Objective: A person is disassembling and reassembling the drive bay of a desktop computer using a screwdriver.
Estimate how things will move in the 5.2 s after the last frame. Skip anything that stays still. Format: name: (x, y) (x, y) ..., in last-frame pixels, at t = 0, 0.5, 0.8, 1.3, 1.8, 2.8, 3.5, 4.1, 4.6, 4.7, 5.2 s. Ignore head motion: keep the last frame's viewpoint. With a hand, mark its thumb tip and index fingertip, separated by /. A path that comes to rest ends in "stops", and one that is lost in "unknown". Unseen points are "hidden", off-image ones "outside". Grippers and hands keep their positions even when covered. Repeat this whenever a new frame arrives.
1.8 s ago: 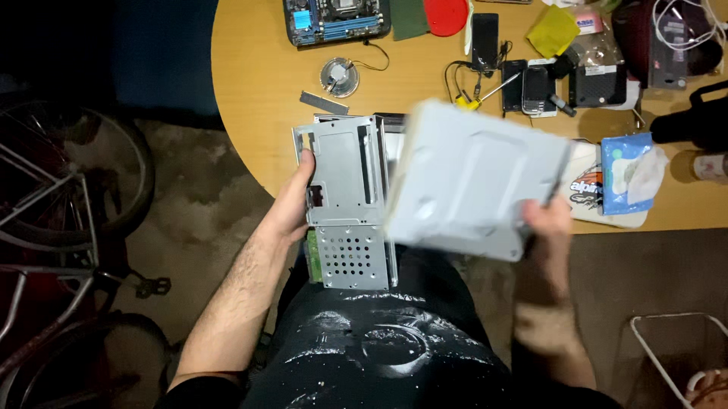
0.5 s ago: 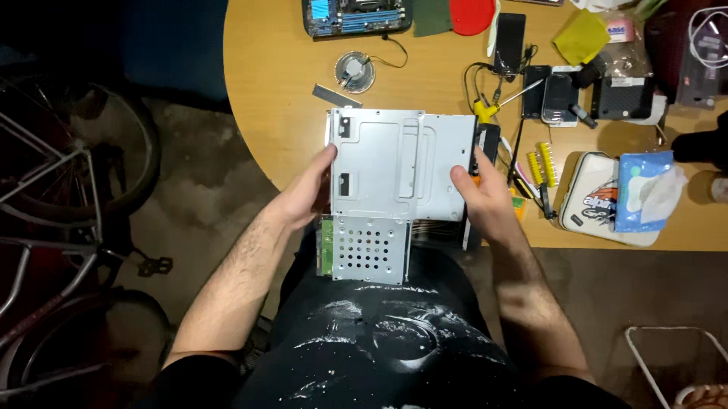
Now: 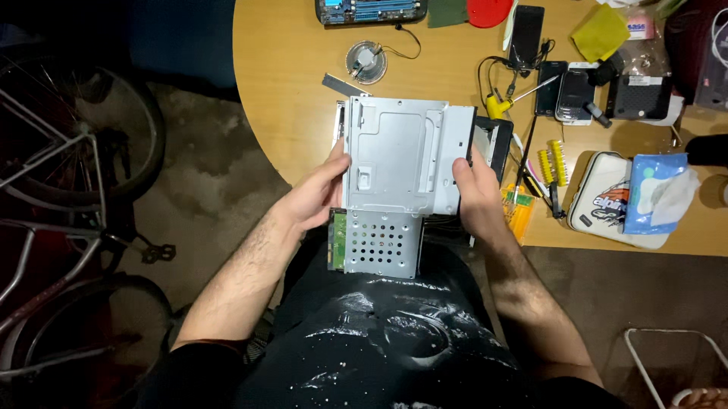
silver optical drive: (414, 159) (418, 154) (410, 152) (407, 153) (392, 152) (384, 151) (385, 155) (388, 154) (394, 154) stops
left hand: (355, 157)/(358, 134) (368, 216)/(356, 144) (369, 211)/(351, 145) (367, 211)/(353, 149) (371, 193)/(350, 146) (354, 164)/(350, 132) (345, 158)/(345, 126) (346, 149)/(346, 120) (349, 144)/(358, 128) (351, 144)/(358, 128) (348, 142)/(355, 136)
right hand: (461, 161)/(453, 135) (468, 160)/(485, 120) (462, 160)/(478, 119) (459, 161)/(471, 122) (458, 169)/(466, 123) (459, 176)/(460, 126) (455, 179)/(462, 131) (457, 179)/(464, 131) (463, 178)/(466, 130) (463, 177)/(466, 128) (467, 175)/(472, 128)

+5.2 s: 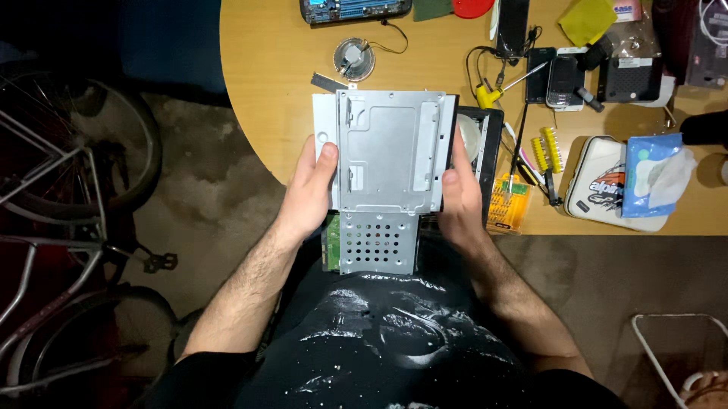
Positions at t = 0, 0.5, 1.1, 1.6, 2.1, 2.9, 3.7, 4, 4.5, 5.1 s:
silver optical drive: (384, 152) (385, 149) (383, 150) (371, 156) (370, 146) (385, 135) (377, 159) (374, 155) (371, 150) (338, 145)
perforated metal drive cage: (383, 181) (383, 180) (383, 179) (376, 183) (374, 175) (384, 163) (380, 188) (379, 185) (378, 179) (350, 173)
left hand: (332, 143)/(341, 136) (328, 139)/(338, 137) (337, 210)/(339, 167) (333, 215)/(331, 185) (324, 204)/(312, 170) (336, 194)/(337, 169) (328, 214)/(336, 192) (330, 211)/(338, 191) (328, 207)/(340, 194) (309, 202)/(316, 191)
right hand: (454, 170)/(458, 122) (430, 198)/(458, 127) (431, 195)/(417, 176) (422, 206)/(421, 169) (427, 203)/(412, 180) (436, 194)/(416, 174) (436, 212)/(439, 167) (439, 210)/(426, 162) (438, 207)/(434, 165) (484, 184)/(453, 166)

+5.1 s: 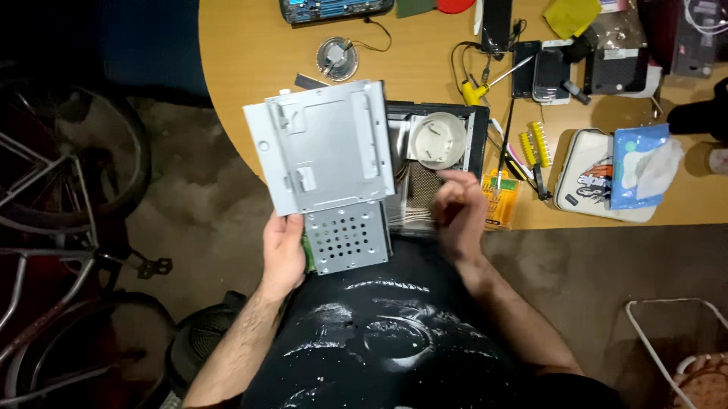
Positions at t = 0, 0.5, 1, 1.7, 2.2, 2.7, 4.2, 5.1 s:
silver optical drive: (322, 149) (314, 149) (320, 148) (343, 143) (344, 143) (354, 141) (373, 140) (373, 140)
perforated metal drive cage: (336, 177) (330, 178) (336, 177) (352, 173) (354, 173) (360, 172) (370, 164) (371, 165)
small orange screwdriver: hidden hidden hidden hidden (467, 132) (486, 149) (360, 209) (361, 205)
left hand: (295, 208)/(302, 197) (291, 206)/(299, 195) (295, 208)/(305, 197) (307, 198)/(316, 193) (310, 200)/(321, 195) (314, 196)/(322, 192) (328, 204)/(333, 189) (329, 205)/(335, 197)
right hand: (470, 184)/(439, 166) (454, 155)/(456, 145) (441, 151)/(440, 158) (445, 153)/(446, 158) (454, 151)/(459, 145) (446, 161)/(443, 151) (345, 205)/(338, 209) (343, 203)/(339, 204)

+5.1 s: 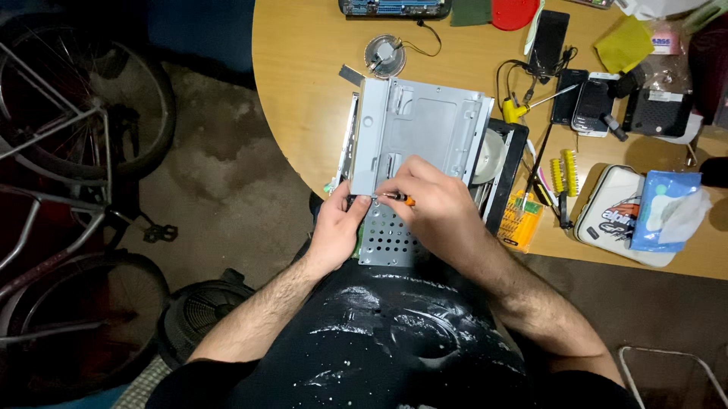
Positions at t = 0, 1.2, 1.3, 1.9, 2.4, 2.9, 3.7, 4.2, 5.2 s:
small orange screwdriver: (404, 199) (399, 199) (398, 198) (395, 209) (384, 214) (403, 208) (410, 212) (404, 214) (400, 189)

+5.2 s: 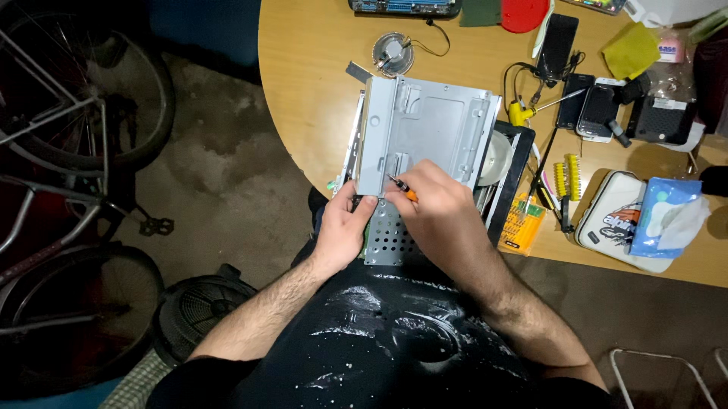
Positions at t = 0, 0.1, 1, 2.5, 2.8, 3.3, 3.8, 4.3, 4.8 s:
silver optical drive: (425, 139) (425, 139) (426, 140) (411, 136) (413, 137) (419, 136) (420, 135) (426, 137) (430, 137)
right hand: (389, 188)/(394, 189) (388, 190)/(395, 191) (390, 189)/(390, 190) (415, 207)/(408, 196) (412, 206)/(411, 198) (406, 179)/(417, 211) (412, 181)/(423, 202) (409, 190)/(421, 207) (407, 198)/(421, 215)

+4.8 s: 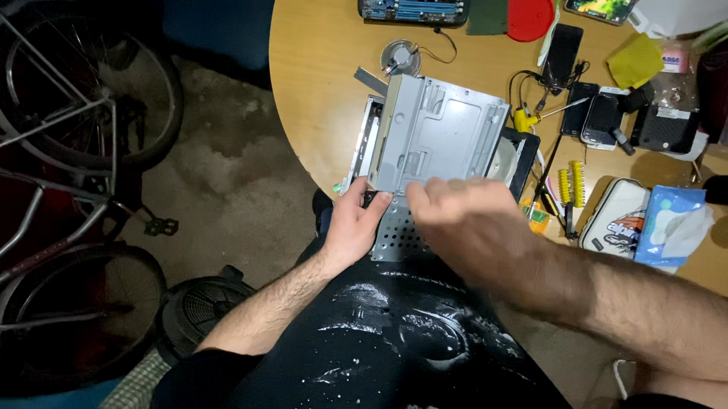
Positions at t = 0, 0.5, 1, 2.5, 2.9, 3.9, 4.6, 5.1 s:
silver optical drive: (438, 139) (435, 137) (440, 144) (411, 155) (414, 158) (413, 159) (407, 154) (448, 150)
perforated metal drive cage: (431, 165) (429, 165) (433, 169) (429, 179) (432, 180) (432, 182) (426, 176) (436, 180)
small orange screwdriver: hidden (410, 194) hidden (426, 218) (429, 220) (428, 224) (435, 221) (529, 179)
left hand: (387, 191)/(386, 195) (388, 192)/(378, 202) (400, 211)/(386, 178) (391, 218)/(384, 178) (395, 218)/(386, 179) (392, 221)/(387, 185) (391, 218)/(384, 182) (398, 220)/(378, 149)
right hand: (416, 196)/(430, 213) (427, 195)/(437, 209) (421, 206)/(434, 211) (434, 228)/(428, 223) (433, 227)/(440, 231) (432, 230)/(435, 232) (436, 228)/(436, 228) (519, 184)/(521, 174)

